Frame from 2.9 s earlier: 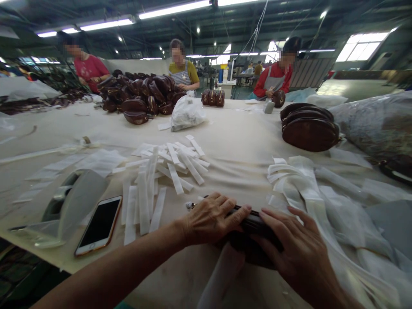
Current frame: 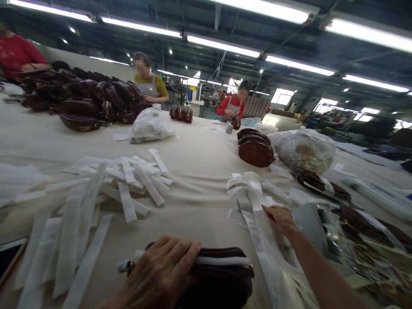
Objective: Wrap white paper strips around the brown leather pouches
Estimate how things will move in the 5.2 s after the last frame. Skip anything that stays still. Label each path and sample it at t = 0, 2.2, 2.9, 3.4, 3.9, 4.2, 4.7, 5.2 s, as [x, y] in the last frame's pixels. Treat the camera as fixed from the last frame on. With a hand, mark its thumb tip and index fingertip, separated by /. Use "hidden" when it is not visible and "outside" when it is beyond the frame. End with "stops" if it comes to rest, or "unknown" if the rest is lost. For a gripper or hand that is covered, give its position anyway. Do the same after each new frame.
brown leather pouch: hidden [207, 260] [200, 262] [202, 259] [201, 262] [200, 264] [197, 262] [192, 261]
wide white paper strip: hidden [170, 291] [190, 268] [199, 259] [197, 261] [195, 263] [198, 274] [199, 275]

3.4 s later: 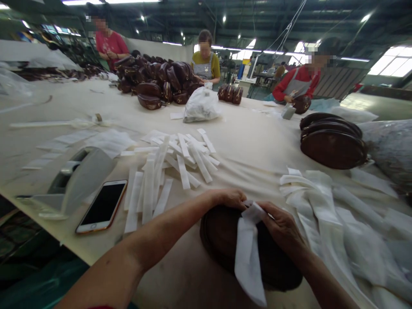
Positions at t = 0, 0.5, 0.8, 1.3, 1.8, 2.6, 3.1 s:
wide white paper strip: [248, 245] [247, 246] [245, 247] [254, 261] [254, 262] [252, 258] [251, 265]
left hand: [247, 212]/[240, 212] [244, 212]/[240, 210] [239, 206]/[241, 205] [254, 264]/[261, 260] [254, 277]/[244, 268] [257, 283]/[257, 251] [237, 279]/[260, 267]
right hand: [256, 210]/[248, 207] [257, 218]/[247, 215] [255, 229]/[244, 225] [254, 230]/[244, 225] [261, 248]/[247, 237] [261, 266]/[248, 262] [272, 304]/[248, 277]

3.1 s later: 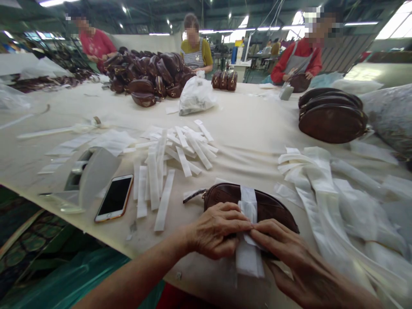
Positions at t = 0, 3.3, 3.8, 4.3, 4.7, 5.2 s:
wide white paper strip: [249, 230] hidden hidden [249, 218] [248, 221] [249, 223]
narrow white paper sleeve: hidden hidden hidden [344, 289] [272, 271] [267, 259]
right hand: [269, 258]/[246, 239] outside unknown

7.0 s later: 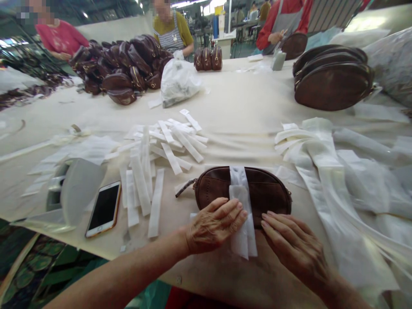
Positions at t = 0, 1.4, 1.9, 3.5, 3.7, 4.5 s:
wide white paper strip: [241, 210] [239, 199] [240, 202] [240, 209] [240, 207] [237, 194]
left hand: [233, 225]/[245, 216] [244, 230]/[248, 223] [242, 231]/[247, 223] [242, 232]/[243, 229] [242, 233]/[244, 229] [233, 234]/[235, 237]
right hand: [273, 232]/[260, 226] [272, 235]/[249, 228] [247, 257]/[233, 246] unknown

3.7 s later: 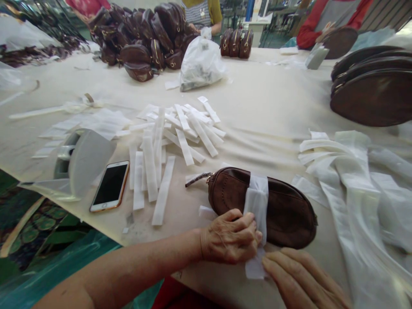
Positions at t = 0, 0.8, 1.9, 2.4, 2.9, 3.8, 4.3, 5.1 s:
brown leather pouch: [263, 208] [260, 202] [264, 203] [264, 203] [259, 206] [255, 205] [268, 210] [250, 204]
wide white paper strip: [256, 215] [256, 200] [258, 196] [258, 196] [260, 205] [263, 208] [271, 209] [254, 202]
left hand: [256, 243]/[259, 239] [247, 243]/[246, 245] [253, 242]/[261, 230] [251, 241]/[259, 228] [249, 242]/[262, 233] [240, 233]/[269, 236] [246, 237]/[261, 233] [249, 241]/[256, 231]

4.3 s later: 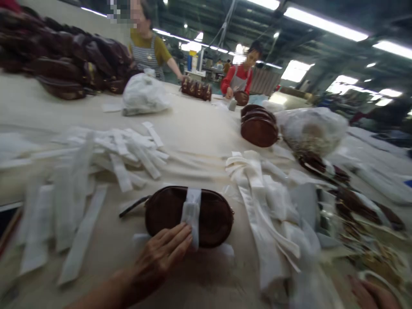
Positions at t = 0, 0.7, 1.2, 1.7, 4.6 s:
brown leather pouch: [189, 217] [176, 217] [180, 216] [178, 214] [182, 221]
wide white paper strip: [191, 215] [179, 214] [180, 215] [177, 210] [177, 224]
left hand: [169, 250]/[184, 241] [173, 253]/[181, 241] [173, 252]/[181, 241] [171, 253]/[180, 244] [125, 233]/[128, 226]

